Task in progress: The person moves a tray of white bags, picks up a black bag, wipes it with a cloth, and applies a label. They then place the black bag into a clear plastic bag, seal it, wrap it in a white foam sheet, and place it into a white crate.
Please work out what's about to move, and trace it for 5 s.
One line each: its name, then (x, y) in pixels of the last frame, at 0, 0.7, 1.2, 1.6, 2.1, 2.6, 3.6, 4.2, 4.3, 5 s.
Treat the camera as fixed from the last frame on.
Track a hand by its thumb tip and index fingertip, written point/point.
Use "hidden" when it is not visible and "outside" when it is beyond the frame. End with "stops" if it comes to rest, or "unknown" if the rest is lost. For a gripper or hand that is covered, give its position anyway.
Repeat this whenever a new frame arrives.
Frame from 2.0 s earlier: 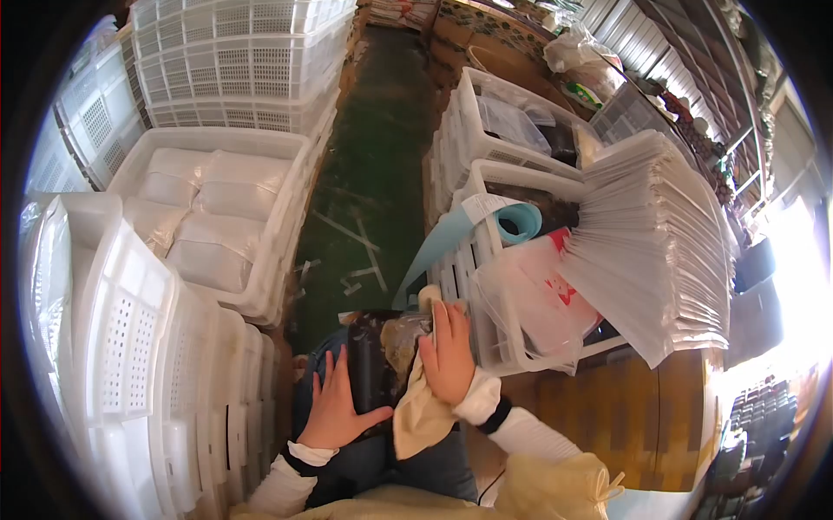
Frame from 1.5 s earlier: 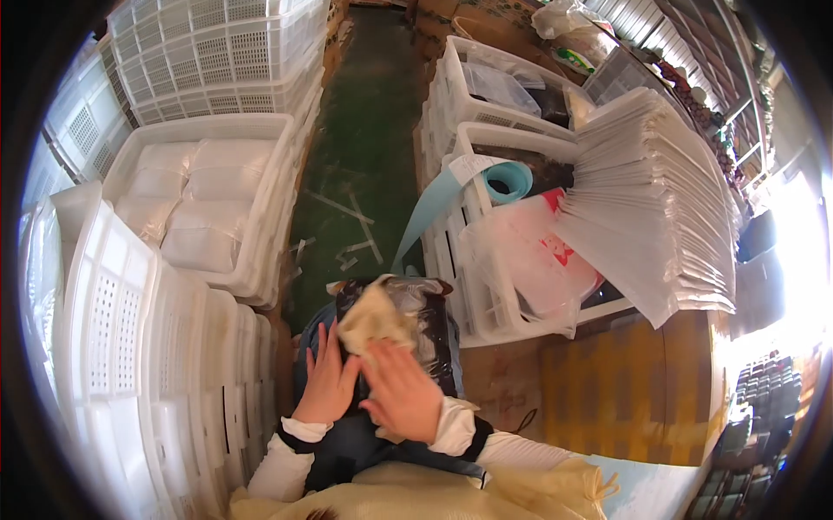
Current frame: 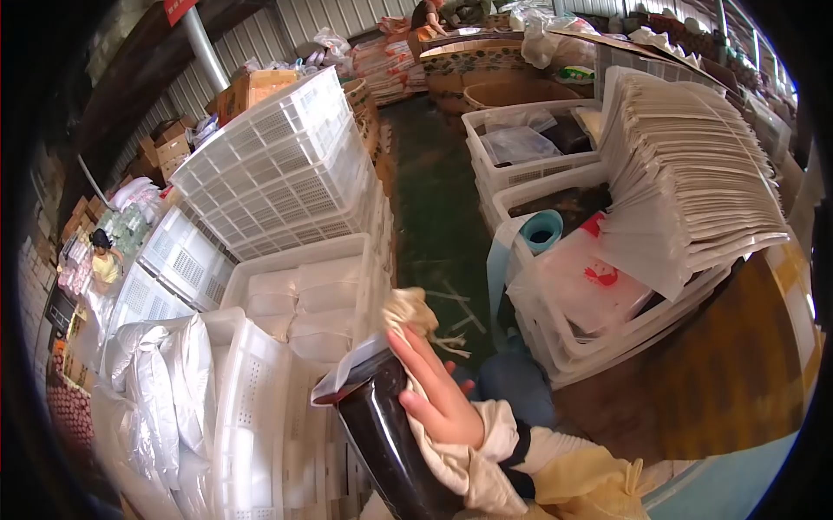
black sealed bag: (388, 435) (386, 390) (416, 374) (445, 399) (429, 413) (456, 407) (475, 404) (481, 397) stops
beige cloth: (436, 403) (456, 379) (517, 356) (505, 347) (444, 363) (481, 375) hidden (579, 198) stops
right hand: (400, 394)/(397, 332) (432, 489)/(449, 419) (482, 403)/(459, 387) (496, 415)/(475, 404) (436, 410)/(419, 372) (407, 368)/(417, 360) (560, 186)/(558, 160) (527, 222)/(522, 220) (522, 221)/(517, 214) (513, 246)/(520, 239)

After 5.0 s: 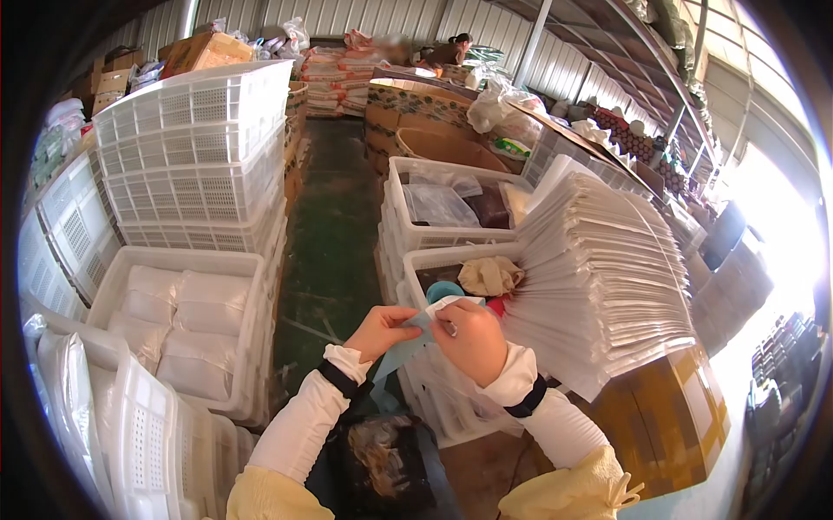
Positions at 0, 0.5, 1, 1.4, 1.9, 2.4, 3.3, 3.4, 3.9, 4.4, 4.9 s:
white printed label: (442, 307) (489, 346) (381, 443) (380, 464) (382, 468) (386, 470) (382, 471) (381, 472) (383, 477) stops
clear zip bag: hidden hidden hidden hidden hidden hidden (475, 367) (477, 366) (475, 363) (476, 372) (469, 347)
left hand: (417, 333)/(427, 318) (331, 339)/(332, 313) (354, 478)/(345, 445) (355, 478)/(345, 445) (366, 480)/(368, 457) (374, 479)/(378, 452) (421, 517)/(405, 474) outside/(401, 482) (410, 519)/(394, 473) outside/(401, 508) (336, 466)/(317, 429)
right hand: (436, 325)/(443, 319) (511, 362)/(509, 348) (400, 460)/(395, 447) (394, 492)/(387, 476) (393, 506)/(381, 484) (408, 476)/(392, 453) (477, 407)/(487, 403) (473, 408)/(488, 405) (488, 400)/(494, 399) (502, 388)/(506, 387) (599, 309)/(592, 308)

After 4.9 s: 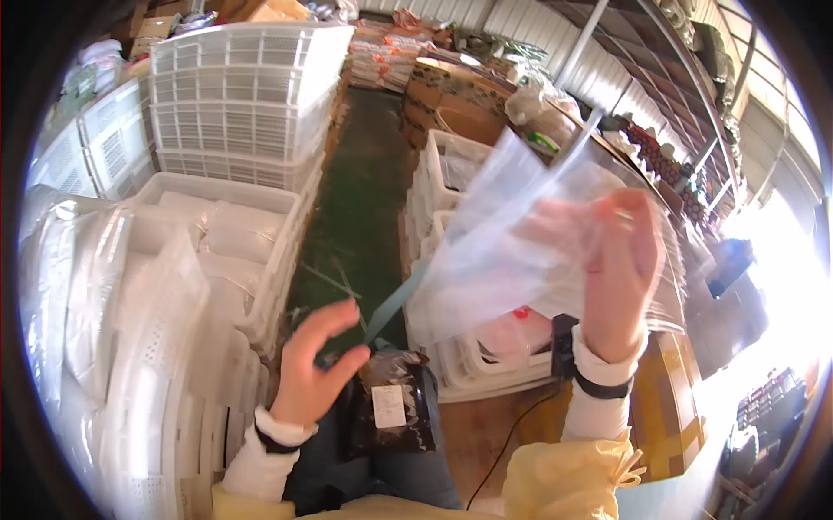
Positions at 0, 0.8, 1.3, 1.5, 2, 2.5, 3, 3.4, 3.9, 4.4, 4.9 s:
clear zip bag: (501, 247) (362, 297) (357, 252) (349, 274) (371, 296) (387, 325) (385, 335) (383, 328) (362, 265) (359, 296) (335, 266)
left hand: (362, 356)/(355, 314) (326, 290)/(330, 288) (353, 309)/(367, 291) (279, 289)/(271, 269) (368, 335)/(367, 322) (389, 343)/(380, 338) (362, 322)/(360, 321) (383, 277)/(409, 254) (319, 231)/(311, 234) (297, 257)/(292, 250) (278, 241)/(283, 257)
right hand: (598, 213)/(594, 212) (398, 283)/(417, 262) (365, 308)/(368, 298) (400, 302)/(388, 304) (388, 321)/(381, 323) (386, 332)/(384, 338) (388, 339)/(390, 344) (396, 301)/(397, 291) (411, 290)/(419, 286) (429, 268)/(432, 269) (401, 348)/(420, 328)

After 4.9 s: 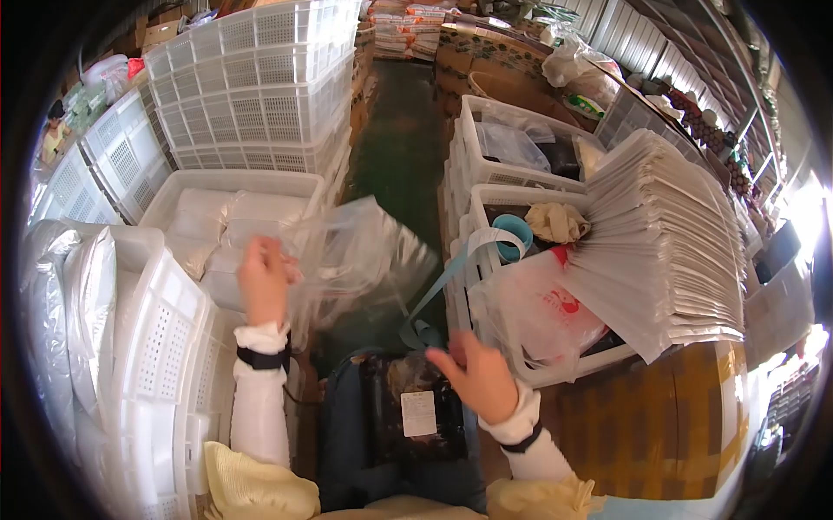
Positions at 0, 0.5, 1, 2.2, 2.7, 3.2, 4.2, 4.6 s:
black sealed bag: (415, 408) (411, 411) (417, 430) (508, 357) (559, 343) (376, 305) (356, 275) (315, 258)
white printed label: (418, 413) (410, 423) (425, 443) (500, 385) (513, 385) (306, 343) (325, 328) (302, 330)
clear zip bag: (354, 260) (311, 333) (288, 319) (379, 393) (427, 403) (386, 387) (385, 357) (339, 330)
left hand: (284, 240)/(292, 255) (339, 377)/(353, 363) (328, 366)/(334, 362) (409, 356)/(392, 308) (435, 407)/(459, 292) (292, 378)/(324, 320) (327, 372)/(350, 312) (315, 378)/(318, 312)
right hand: (428, 361)/(453, 332) (428, 425)/(453, 385) (455, 437)/(442, 413) (554, 421)/(551, 370) (590, 411)/(596, 329) (546, 453)/(525, 388) (529, 322)/(532, 322) (535, 263)/(529, 260)

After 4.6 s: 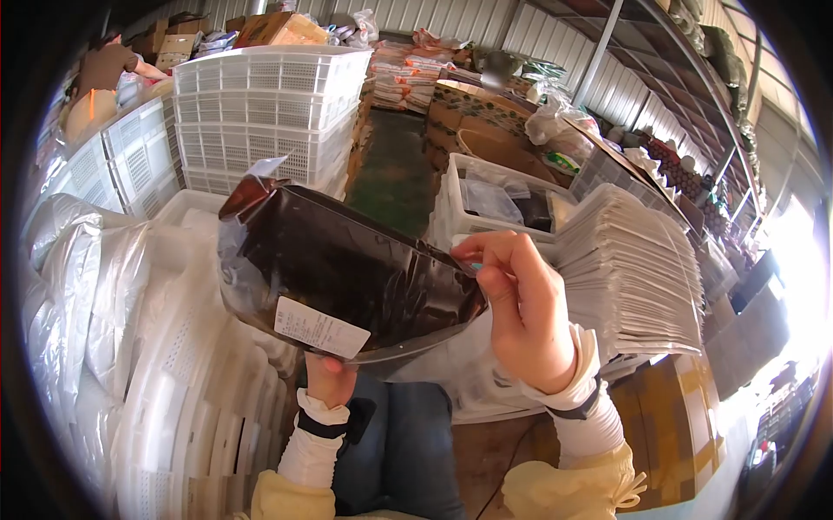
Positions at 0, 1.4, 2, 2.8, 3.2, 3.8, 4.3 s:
black sealed bag: (341, 270) (346, 338) (387, 414) (390, 408) stops
white printed label: (320, 328) (385, 392) (398, 435) (389, 421) (387, 413) (392, 424) (396, 412)
clear zip bag: (358, 318) (342, 332) (388, 429) (390, 413) (384, 417) (385, 406) (388, 405)
left hand: (327, 366)/(329, 320) (337, 412)/(289, 356) (368, 399)/(346, 360) (369, 375)/(369, 353) (354, 354)/(355, 348) (372, 402)/(354, 366) (346, 446)/(352, 418)
right hand: (486, 267)/(483, 265) (414, 257)/(416, 248) (413, 423)/(414, 384) (435, 366)/(422, 365) (440, 351)/(423, 355) (404, 400)/(419, 376) (420, 373)/(413, 373)

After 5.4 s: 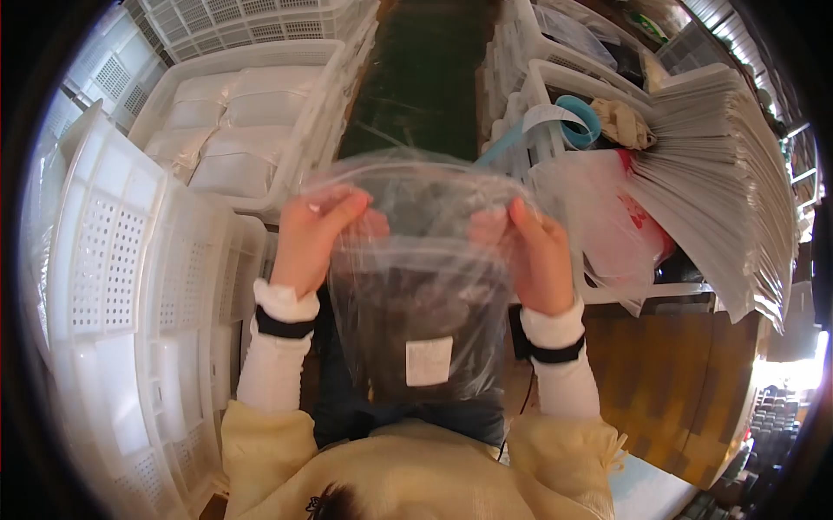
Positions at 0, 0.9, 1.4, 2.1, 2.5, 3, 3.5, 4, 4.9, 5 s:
black sealed bag: (419, 325) (417, 338) (423, 340) (409, 345) (408, 343) (410, 340) stops
white printed label: (428, 361) (425, 369) (427, 368) (418, 373) stops
clear zip bag: (419, 279) (421, 295) (424, 295) (408, 300) (408, 296) (410, 294) (415, 297) stops
left hand: (364, 202)/(367, 207) (354, 215)/(361, 220) (336, 180)/(344, 184) (328, 190)/(332, 188) (345, 191)/(347, 190) (337, 191)/(342, 188) (349, 189)/(353, 193) (363, 192)/(363, 197) (369, 193)/(367, 198) (374, 189)/(370, 194)
right hand: (522, 200)/(494, 219) (501, 225)/(493, 225) (513, 189)/(507, 183) (354, 195)/(360, 185) (356, 193)/(365, 188) (406, 191)/(413, 188) (443, 189)/(451, 193) (399, 190)/(406, 195) (409, 182)/(421, 192) (415, 181)/(425, 193)

